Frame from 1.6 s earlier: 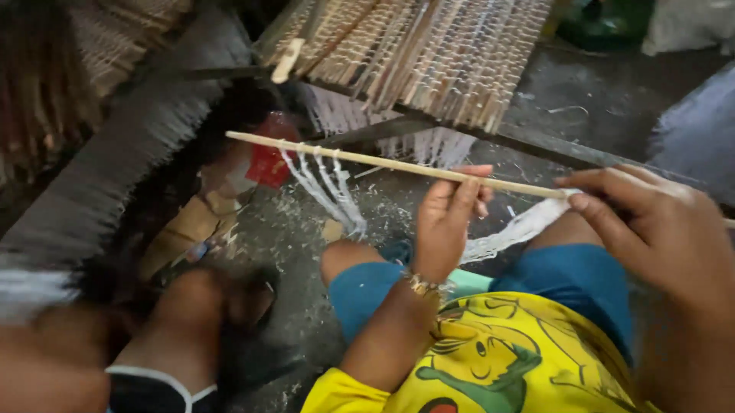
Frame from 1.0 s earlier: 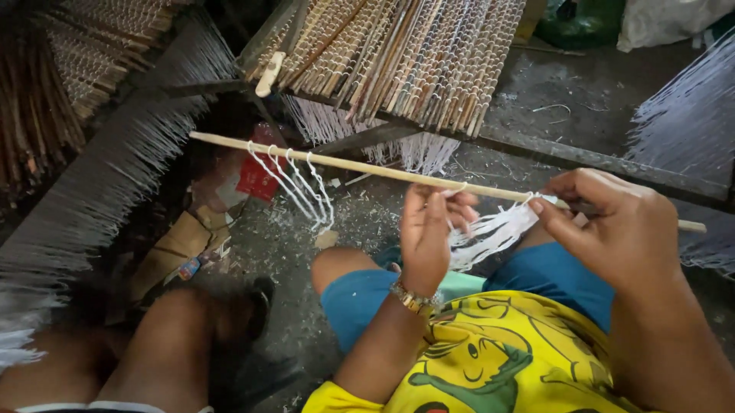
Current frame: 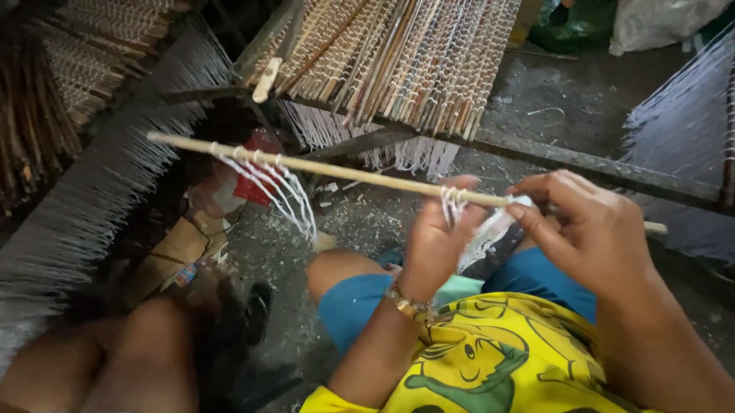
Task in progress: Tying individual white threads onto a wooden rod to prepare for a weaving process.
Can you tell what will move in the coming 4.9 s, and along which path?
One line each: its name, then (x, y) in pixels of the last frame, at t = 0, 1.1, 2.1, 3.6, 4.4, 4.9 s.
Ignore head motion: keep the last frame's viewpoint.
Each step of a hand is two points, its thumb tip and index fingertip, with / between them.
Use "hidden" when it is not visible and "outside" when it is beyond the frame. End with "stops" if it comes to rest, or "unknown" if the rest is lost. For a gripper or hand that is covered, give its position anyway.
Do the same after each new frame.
wooden rod with hanging white threads: (407, 185) (419, 193) (416, 183) hidden hidden hidden
left hand: (481, 209)/(480, 187) (454, 210)/(454, 216) (413, 193)/(419, 220) (375, 240)/(378, 251) (329, 163)/(326, 120) (355, 166)/(363, 129)

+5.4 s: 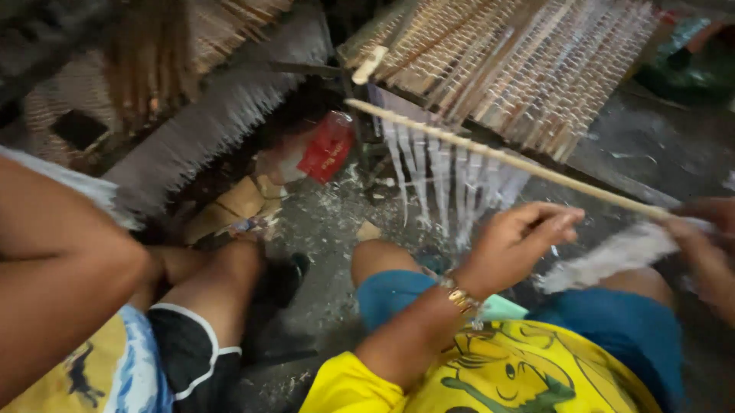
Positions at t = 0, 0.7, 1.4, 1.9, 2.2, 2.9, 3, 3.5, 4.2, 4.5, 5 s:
wooden rod with hanging white threads: (574, 185) (472, 177) (454, 175) (429, 157) (406, 157) (444, 175) (446, 171) (446, 172) (445, 160) (474, 170) (499, 146)
bundle of white threads: (614, 255) (566, 262) (565, 251) (572, 258) (582, 255) (563, 261) (564, 259) (561, 262) (566, 251) (572, 245) (606, 235)
left hand: (563, 219)/(576, 208) (527, 215)/(539, 227) (535, 222)/(538, 229) (556, 229)/(565, 235) (589, 263)/(586, 264) (501, 212)/(511, 211) (489, 205)/(505, 194) (516, 226)/(506, 224) (458, 184)/(471, 204) (436, 171)/(436, 196) (423, 190)/(432, 216)
right hand: (652, 232)/(663, 213) (625, 245)/(615, 232) (624, 248)/(618, 239) (620, 246)/(613, 228) (616, 250)/(608, 220) (619, 247)/(617, 238) (623, 248)/(621, 238) (623, 247)/(625, 237) (610, 235)/(609, 228) (637, 235)/(640, 219) unknown

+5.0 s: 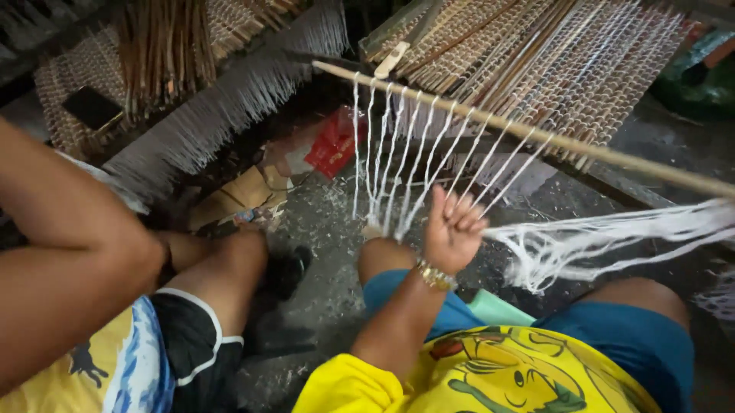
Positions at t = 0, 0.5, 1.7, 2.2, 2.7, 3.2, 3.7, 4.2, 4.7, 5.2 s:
wooden rod with hanging white threads: (520, 149) (550, 125) (448, 151) (442, 154) (431, 144) (440, 144) (447, 131) (447, 134) (456, 155) (450, 149)
bundle of white threads: (624, 245) (662, 236) (612, 255) (616, 268) (612, 251) (623, 264) (623, 259) (593, 264) (590, 257) (600, 257)
left hand: (438, 189)/(447, 217) (555, 230)/(554, 245) (592, 227)/(605, 210) (622, 257)/(619, 259) (596, 235)/(597, 229) (620, 257)/(623, 251) (607, 247)/(588, 245) (566, 226)/(562, 223) (530, 197)/(540, 198) (533, 202)/(551, 227)

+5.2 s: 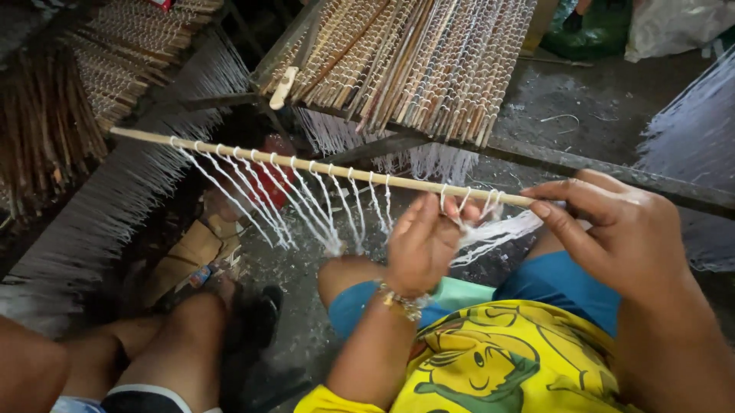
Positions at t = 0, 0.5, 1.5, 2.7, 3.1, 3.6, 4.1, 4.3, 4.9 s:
wooden rod with hanging white threads: (339, 171) (353, 165) (380, 145) (309, 147) (310, 147) (309, 160) (302, 181) (295, 176) (241, 189)
bundle of white threads: (500, 232) (483, 242) (524, 210) (580, 226) (572, 226) (542, 227) (554, 243) (551, 251) (585, 299)
left hand: (431, 198)/(451, 217) (387, 193)/(404, 200) (505, 218)/(524, 207) (500, 221)/(524, 213) (547, 243)/(540, 216) (499, 219)/(503, 206) (476, 214)/(493, 208) (437, 213)/(451, 208) (369, 205)/(383, 200)
right hand: (537, 208)/(528, 198) (531, 201)/(532, 194) (547, 173)/(553, 156) (568, 200)/(547, 198) (577, 197)/(548, 191) (542, 218)/(538, 201) (541, 232)/(529, 208) (585, 252)/(583, 240) (671, 336)/(678, 337)

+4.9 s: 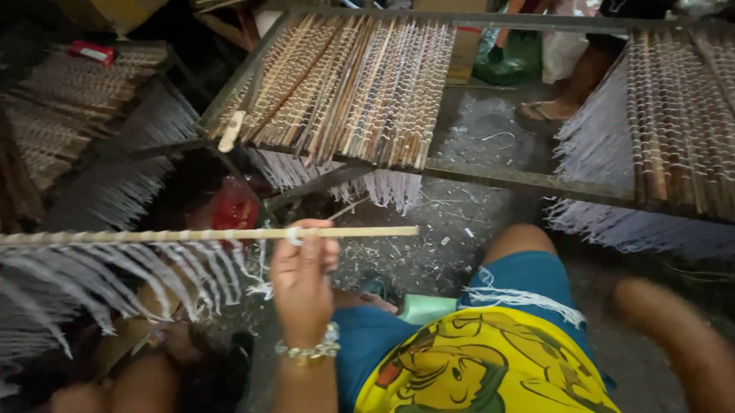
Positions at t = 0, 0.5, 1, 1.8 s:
wooden rod with hanging white threads: (184, 235) (208, 215) (239, 201) (248, 202)
left hand: (314, 236)/(328, 230) (431, 236)/(437, 226) (442, 245)/(453, 233) (414, 226)/(422, 229)
right hand: (611, 323)/(617, 323) (448, 239)/(439, 220) (455, 230)/(459, 217) (460, 220)/(474, 216)

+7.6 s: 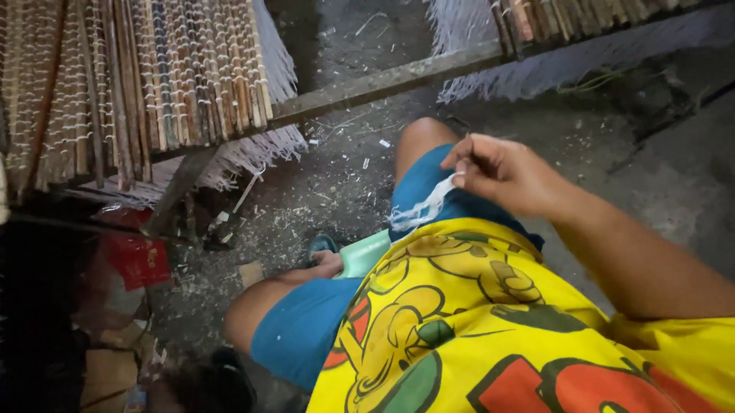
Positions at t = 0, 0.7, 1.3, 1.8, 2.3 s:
bundle of white threads: (427, 204) (397, 213) (401, 229) (400, 229) (393, 234)
left hand: outside/(32, 327) (328, 228)/(339, 214) (309, 269)/(309, 272) (306, 287)/(312, 290) (343, 249)/(341, 237)
right hand: (456, 181)/(448, 167) (438, 195)/(431, 178) (443, 204)/(431, 183) (446, 194)/(438, 179) (431, 208)/(419, 189)

